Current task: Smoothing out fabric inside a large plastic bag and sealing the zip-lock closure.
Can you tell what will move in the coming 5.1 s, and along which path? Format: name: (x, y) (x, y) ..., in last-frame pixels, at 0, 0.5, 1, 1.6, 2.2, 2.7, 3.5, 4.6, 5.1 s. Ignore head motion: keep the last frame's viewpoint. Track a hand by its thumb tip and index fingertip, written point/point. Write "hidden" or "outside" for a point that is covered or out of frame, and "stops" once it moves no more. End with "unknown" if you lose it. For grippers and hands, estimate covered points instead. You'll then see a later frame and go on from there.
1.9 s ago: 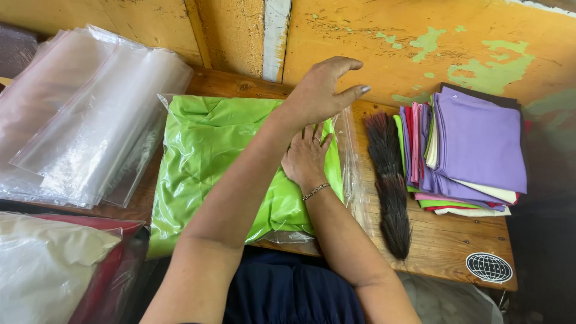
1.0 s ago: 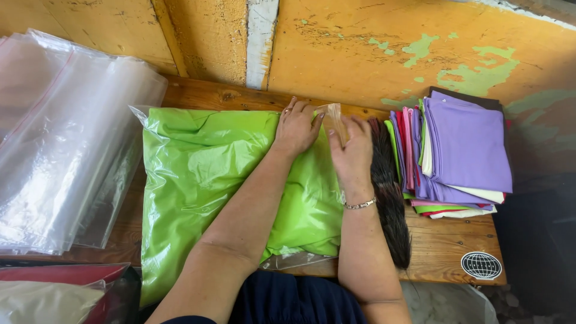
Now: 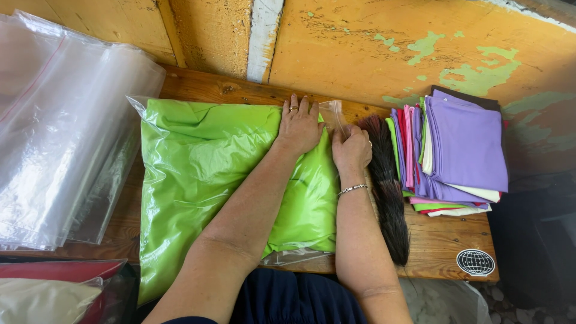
left hand: (323, 126)/(315, 104) (320, 120)/(310, 105) (322, 109)/(320, 109) (327, 107)/(324, 106) (331, 104)/(327, 103) (323, 100)/(324, 103) (331, 99)/(331, 102) (344, 108)/(345, 111) (341, 116)/(341, 115)
right hand: (336, 132)/(346, 130) (337, 129)/(341, 130) (336, 124)/(342, 128) (339, 122)/(340, 129) (338, 122)/(340, 129) (343, 121)/(343, 127) (344, 126)/(345, 125) (346, 116)/(346, 114) (342, 120)/(346, 118)

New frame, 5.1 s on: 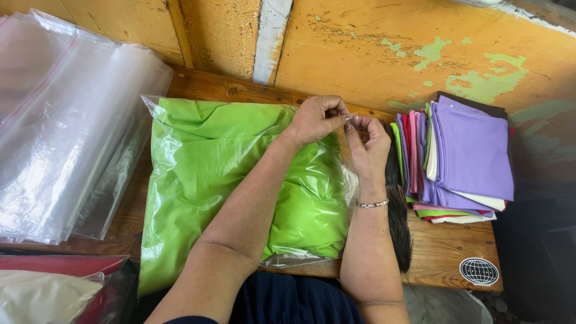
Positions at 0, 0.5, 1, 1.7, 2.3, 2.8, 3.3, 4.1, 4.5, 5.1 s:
left hand: (347, 120)/(346, 118) (341, 126)/(343, 122) (342, 130)/(343, 127) (341, 124)/(343, 120) (344, 121)/(344, 117) (341, 112)/(337, 110) (338, 103)/(333, 101) (331, 99)/(327, 97) stops
right hand: (347, 123)/(351, 121) (349, 123)/(354, 116) (353, 124)/(350, 123) (350, 122)/(349, 121) (348, 131)/(348, 129) (349, 132)/(349, 132) (347, 137)/(348, 137) (352, 137)/(352, 139) (350, 138)/(351, 140) (347, 135)/(345, 134)

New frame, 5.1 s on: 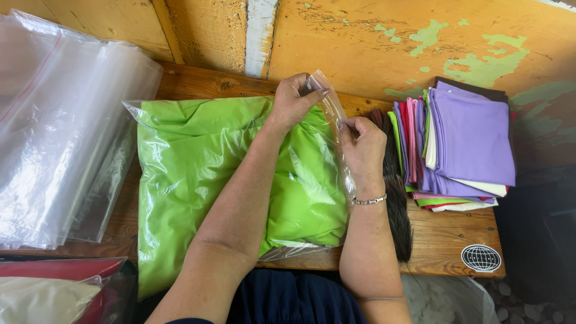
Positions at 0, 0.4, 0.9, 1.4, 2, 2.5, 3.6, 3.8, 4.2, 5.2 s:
left hand: (327, 92)/(323, 90) (326, 93)/(323, 92) (328, 95)/(323, 93) (333, 99)/(328, 103) (315, 74)/(305, 87) (318, 72)/(295, 88) (324, 74)/(318, 86) (329, 77)/(322, 88) (329, 76)/(322, 89) (337, 77)/(326, 91)
right hand: (342, 127)/(340, 126) (343, 124)/(343, 124) (336, 125)/(342, 115) (336, 119)/(337, 123) (333, 140)/(341, 151) (360, 203)/(376, 222) (378, 243)/(404, 265) (376, 204)/(388, 188) (349, 136)/(347, 133) (358, 161)/(357, 166)

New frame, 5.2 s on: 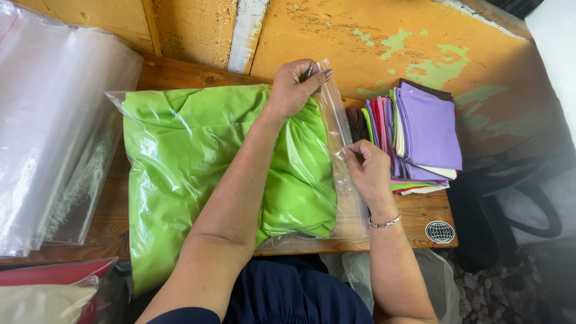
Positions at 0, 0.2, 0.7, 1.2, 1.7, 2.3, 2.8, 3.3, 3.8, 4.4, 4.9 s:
left hand: (329, 73)/(319, 86) (334, 75)/(325, 86) (332, 80)/(326, 89) (331, 81)/(324, 91) (337, 103)/(330, 96) (335, 99)/(330, 93) (338, 100)/(332, 93) stops
right hand: (345, 151)/(344, 155) (342, 150)/(348, 154) (339, 150)/(354, 140) (334, 157)/(346, 153) (337, 135)/(340, 130) (343, 129)/(347, 126) (344, 128)/(354, 119) (344, 130)/(343, 127) (339, 124)/(340, 123) (337, 124)/(338, 117) (342, 122)/(342, 120)

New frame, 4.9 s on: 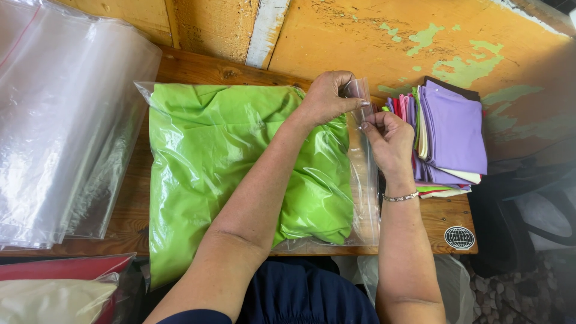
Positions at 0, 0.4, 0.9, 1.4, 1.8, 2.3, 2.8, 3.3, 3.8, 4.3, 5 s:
left hand: (360, 103)/(356, 96) (359, 100)/(355, 94) (365, 112)/(362, 92) (362, 121)/(367, 102) (362, 124)/(369, 98) (362, 124)/(369, 101) (361, 122)/(368, 100) (358, 125)/(365, 104) (358, 129)/(366, 109) (358, 126)/(367, 102) (363, 122)/(364, 77)
right hand: (364, 122)/(364, 120) (360, 126)/(364, 117) (362, 132)/(364, 129) (357, 133)/(362, 125) (363, 133)/(365, 132) (361, 130)/(363, 127) (364, 138)/(363, 137) (363, 140)/(364, 138) (358, 140)/(360, 138) (358, 139)/(360, 134) (365, 137)/(363, 135)

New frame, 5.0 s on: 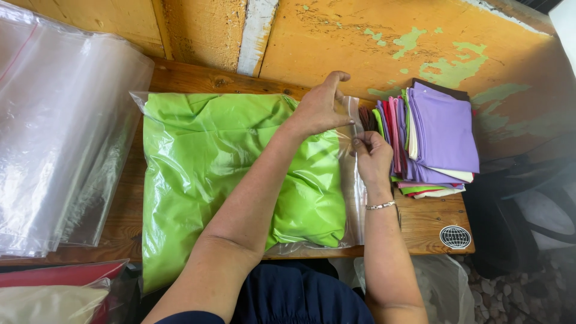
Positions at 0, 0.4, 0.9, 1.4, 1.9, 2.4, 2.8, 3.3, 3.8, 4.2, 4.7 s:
clear zip bag with lime green fabric: (243, 174) (244, 171) (249, 161) (238, 165) (239, 168) (239, 178) (244, 187) (239, 185) (240, 184) (243, 187) (349, 217)
left hand: (351, 124)/(349, 80) (393, 124)/(402, 90) (417, 166)/(422, 145) (308, 211)/(292, 175) (303, 217)/(289, 180) (288, 217)/(277, 185) (352, 188)/(346, 170) (335, 166)/(326, 158) (330, 157)/(331, 157) (337, 164)/(336, 157) (384, 157)/(404, 115)
right hand: (356, 140)/(354, 137) (343, 144)/(341, 137) (345, 139)/(344, 135) (334, 142)/(334, 139) (332, 150)/(332, 145) (334, 161)/(337, 155) (337, 163)/(339, 159) (334, 156)/(330, 164) (336, 150)/(334, 154) (344, 151)/(339, 142) (341, 147)/(338, 150)

